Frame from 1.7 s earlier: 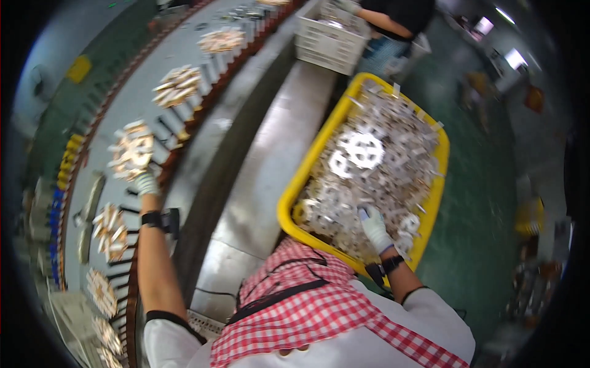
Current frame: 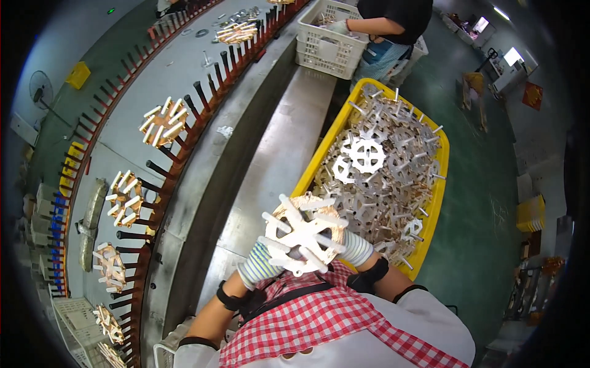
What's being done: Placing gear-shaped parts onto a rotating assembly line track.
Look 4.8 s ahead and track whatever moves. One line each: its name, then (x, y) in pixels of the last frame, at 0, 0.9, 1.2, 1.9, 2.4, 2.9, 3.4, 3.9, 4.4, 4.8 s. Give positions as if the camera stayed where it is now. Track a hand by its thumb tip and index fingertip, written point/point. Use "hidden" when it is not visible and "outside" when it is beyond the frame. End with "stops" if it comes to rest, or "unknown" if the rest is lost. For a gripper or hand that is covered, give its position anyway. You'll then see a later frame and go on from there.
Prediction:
gear-shaped metal part with prongs: (302, 235) (230, 230) (163, 134) (129, 177) (116, 209) (104, 337) (104, 337) (104, 337) (104, 337) hidden
gear-shaped metal part with prongs: hidden hidden hidden hidden (386, 245) (381, 245) (392, 232) (310, 254) (121, 233) (93, 242)
left hand: (298, 262)/(299, 232) (253, 228)/(242, 202) (188, 143)/(181, 137) (144, 193)/(140, 190) (133, 224)/(126, 213) (192, 222)/(190, 213) (295, 246)/(301, 229) (294, 249)/(289, 216) (144, 230)/(130, 229) (123, 244)/(112, 241)
right hand: (308, 245)/(303, 229) (319, 203)/(312, 187) (356, 201)/(349, 195) (403, 212)/(403, 213) (393, 252)/(396, 258) (394, 259)/(397, 258) (374, 246)/(378, 230) (309, 246)/(303, 230) (392, 261)/(401, 253) (387, 250)/(391, 250)

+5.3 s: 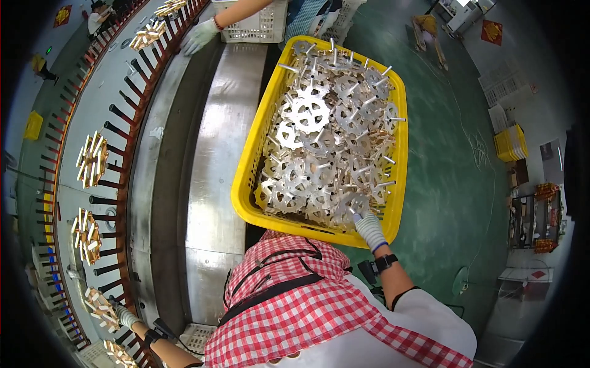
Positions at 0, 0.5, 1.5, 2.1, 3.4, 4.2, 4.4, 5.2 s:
gear-shaped metal part with prongs: (101, 309) (107, 344) (107, 344) (107, 344) hidden hidden hidden hidden
gear-shaped metal part with prongs: (350, 210) (290, 209) (167, 241) (86, 272) (90, 266) hidden hidden hidden
gear-shaped metal part with prongs: hidden hidden hidden hidden (375, 186) (245, 212) (223, 221) (95, 266)
left hand: (118, 302)/(118, 308) (240, 252)/(231, 222) (209, 225)/(194, 208) (113, 263)/(105, 261) (96, 258)/(83, 261) (255, 230)/(251, 210) (235, 239)/(225, 220) (116, 257)/(110, 255)
right hand: (351, 214)/(357, 216) (293, 226)/(283, 216) (287, 194)/(276, 178) (386, 178)/(387, 172) (377, 193)/(383, 190) (273, 216)/(268, 210) (354, 164)/(359, 157) (399, 165)/(396, 169)

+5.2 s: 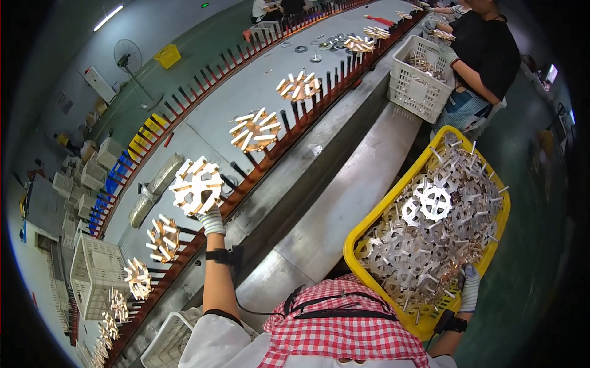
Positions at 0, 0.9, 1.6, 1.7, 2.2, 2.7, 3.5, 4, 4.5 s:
gear-shaped metal part with prongs: (196, 186) (162, 253) (162, 253) (162, 253) (162, 253) (162, 253) (162, 253) hidden hidden
gear-shaped metal part with prongs: (458, 265) (404, 240) (393, 235) (384, 228) (360, 245) (337, 249) (187, 195) (165, 218) (161, 249)
left hand: (214, 195)/(210, 190) (238, 206)/(236, 198) (196, 187)/(191, 172) (229, 207)/(227, 190) (346, 262)/(356, 239) (335, 256)/(336, 239) (205, 198)/(198, 193) (173, 221)/(167, 215) (220, 216)/(199, 203)
right hand: (469, 269)/(465, 272) (425, 245)/(413, 243) (387, 251)/(396, 229) (383, 238)/(388, 216) (350, 259)/(349, 229) (364, 234)/(362, 219) (421, 244)/(416, 240) (426, 245)/(424, 245) (440, 251)/(449, 248)

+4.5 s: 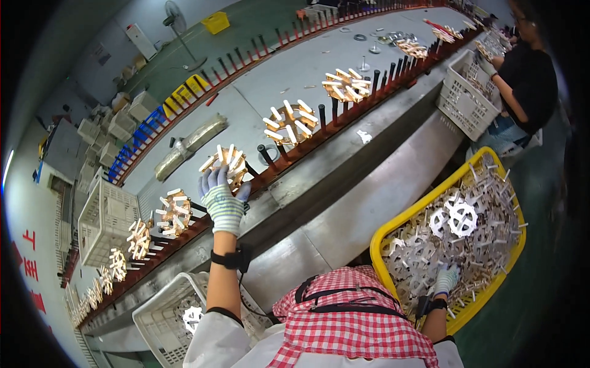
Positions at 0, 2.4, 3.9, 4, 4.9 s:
gear-shaped metal part with prongs: hidden (305, 153) (139, 273) stops
gear-shaped metal part with prongs: hidden hidden (452, 206) (434, 216) (214, 142)
left hand: (244, 186)/(224, 169) (274, 185)/(291, 170) (284, 210)/(277, 193) (333, 227)/(334, 203) (240, 158)/(235, 148)
right hand: (447, 265)/(456, 265) (402, 237)/(388, 237) (434, 217)/(426, 200) (428, 221)/(409, 207) (404, 240)/(396, 240)

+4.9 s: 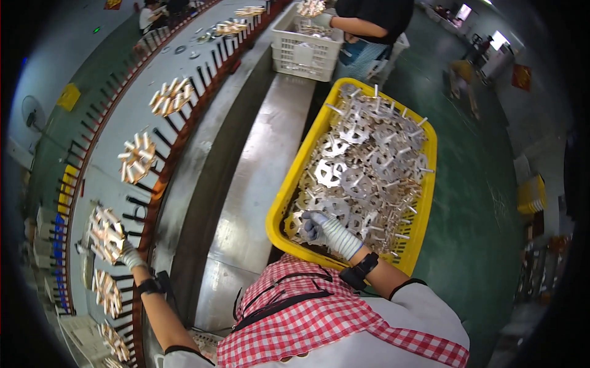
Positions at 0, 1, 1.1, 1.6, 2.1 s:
gear-shaped metal part with prongs: (106, 235) (116, 304) (117, 304) (113, 316) (113, 316)
gear-shaped metal part with prongs: hidden (358, 178) (356, 177) (288, 207) (238, 231)
left hand: (137, 230)/(128, 224) (125, 302)/(121, 299) (129, 298)/(126, 296) (148, 282)/(141, 276) (234, 237)/(237, 225)
right hand: (312, 214)/(306, 218) (372, 177)/(365, 176) (377, 181)/(363, 179) (284, 228)/(280, 210) (270, 242)/(259, 245)

